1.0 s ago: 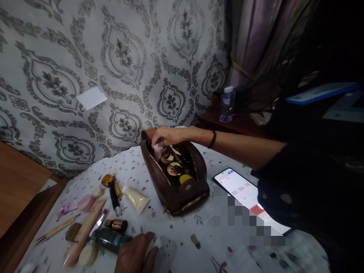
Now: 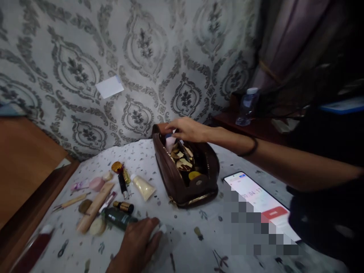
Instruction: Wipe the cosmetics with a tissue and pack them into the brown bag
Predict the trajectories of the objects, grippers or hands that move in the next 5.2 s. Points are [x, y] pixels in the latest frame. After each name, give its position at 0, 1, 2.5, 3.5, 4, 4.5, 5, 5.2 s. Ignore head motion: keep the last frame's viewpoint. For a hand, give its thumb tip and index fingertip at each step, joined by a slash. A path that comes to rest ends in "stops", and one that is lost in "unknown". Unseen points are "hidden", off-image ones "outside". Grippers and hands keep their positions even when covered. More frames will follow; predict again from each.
white tissue: [161, 229] [125, 225] hidden [130, 216] [114, 233] [94, 224] [100, 208] [126, 227]
cream tube with white cap: [143, 187] [139, 179] [130, 219] [139, 202] [131, 225] [125, 209] [122, 208] [122, 205]
left hand: [158, 232]/[160, 224] [127, 218]/[132, 211] unknown
right hand: [171, 135]/[166, 135] [142, 193]/[134, 180] [135, 221]/[132, 207] [136, 221]/[136, 213] [133, 221]/[136, 208] [138, 214]/[145, 206] [136, 217]/[143, 215] [132, 225]/[140, 219]

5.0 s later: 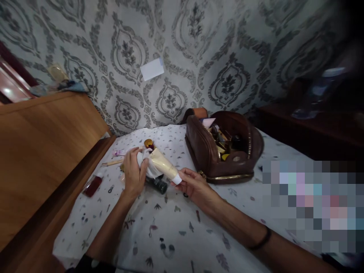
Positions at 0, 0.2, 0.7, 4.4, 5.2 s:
white tissue: [146, 164] [165, 182] [164, 184] [147, 163] [128, 173]
cream tube with white cap: [164, 166] [163, 165] [176, 166] hidden hidden
left hand: [147, 159]/[143, 151] [158, 166]/[160, 164] [169, 177]/[168, 172] [148, 154]/[147, 155] [127, 165]/[126, 170]
right hand: [178, 173]/[179, 176] [173, 178]/[176, 179] [169, 183]/[173, 188] [209, 117]/[202, 118] [159, 191]/[158, 179]

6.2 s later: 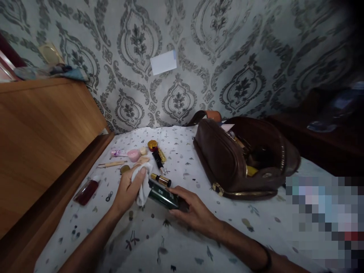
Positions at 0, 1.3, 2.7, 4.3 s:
white tissue: [143, 182] [168, 204] [163, 202] hidden
dark green bottle: [167, 197] [178, 184] [184, 198] [187, 194]
left hand: [146, 166]/[143, 180] [175, 199]/[167, 192] [165, 195]/[161, 189] [175, 193]/[174, 181]
right hand: [169, 211]/[164, 191] [186, 185]/[176, 178] [194, 187]/[201, 191] [195, 193]/[203, 199]

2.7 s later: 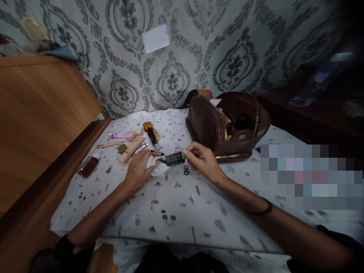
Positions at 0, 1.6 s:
left hand: [158, 160]/[155, 157] [168, 162]/[167, 152]

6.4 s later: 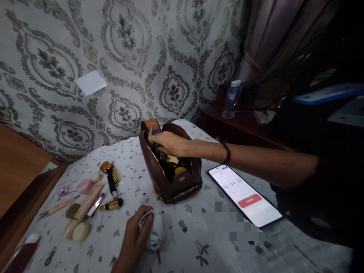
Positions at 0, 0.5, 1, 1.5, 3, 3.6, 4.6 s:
white tissue: [154, 231] [154, 232] [132, 226] hidden [118, 236] [117, 236] [114, 228]
slim black tube with silver cap: [112, 184] [112, 184] [112, 184] [111, 184] [115, 226] [114, 226] [132, 227]
left hand: [153, 213]/[155, 220] [152, 214]/[155, 216] [129, 215]/[136, 213] [108, 210]/[110, 204] [123, 237]/[121, 228] [121, 235]/[121, 229] [108, 223]/[117, 215]
right hand: [158, 148]/[152, 146] [160, 147]/[153, 144] [131, 173]/[129, 176] [112, 193]/[116, 190] [150, 222]/[150, 222] [197, 197]/[199, 198] [127, 234]/[128, 232]

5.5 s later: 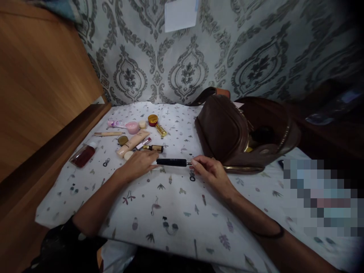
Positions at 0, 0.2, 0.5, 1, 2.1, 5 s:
white tissue: [154, 164] [154, 164] [148, 151] [176, 169] [176, 149] hidden
slim black tube with silver cap: [173, 162] [173, 160] [177, 157] [183, 167] [177, 151] [241, 96]
left hand: [160, 165]/[154, 163] [163, 166]/[153, 165] [153, 143]/[151, 152] [178, 173]/[174, 166] [175, 140]/[175, 149] unknown
right hand: [190, 160]/[190, 168] [189, 163]/[186, 159] [196, 157]/[195, 162] [192, 166]/[190, 169] [187, 177]/[188, 176] [251, 89]/[241, 96]

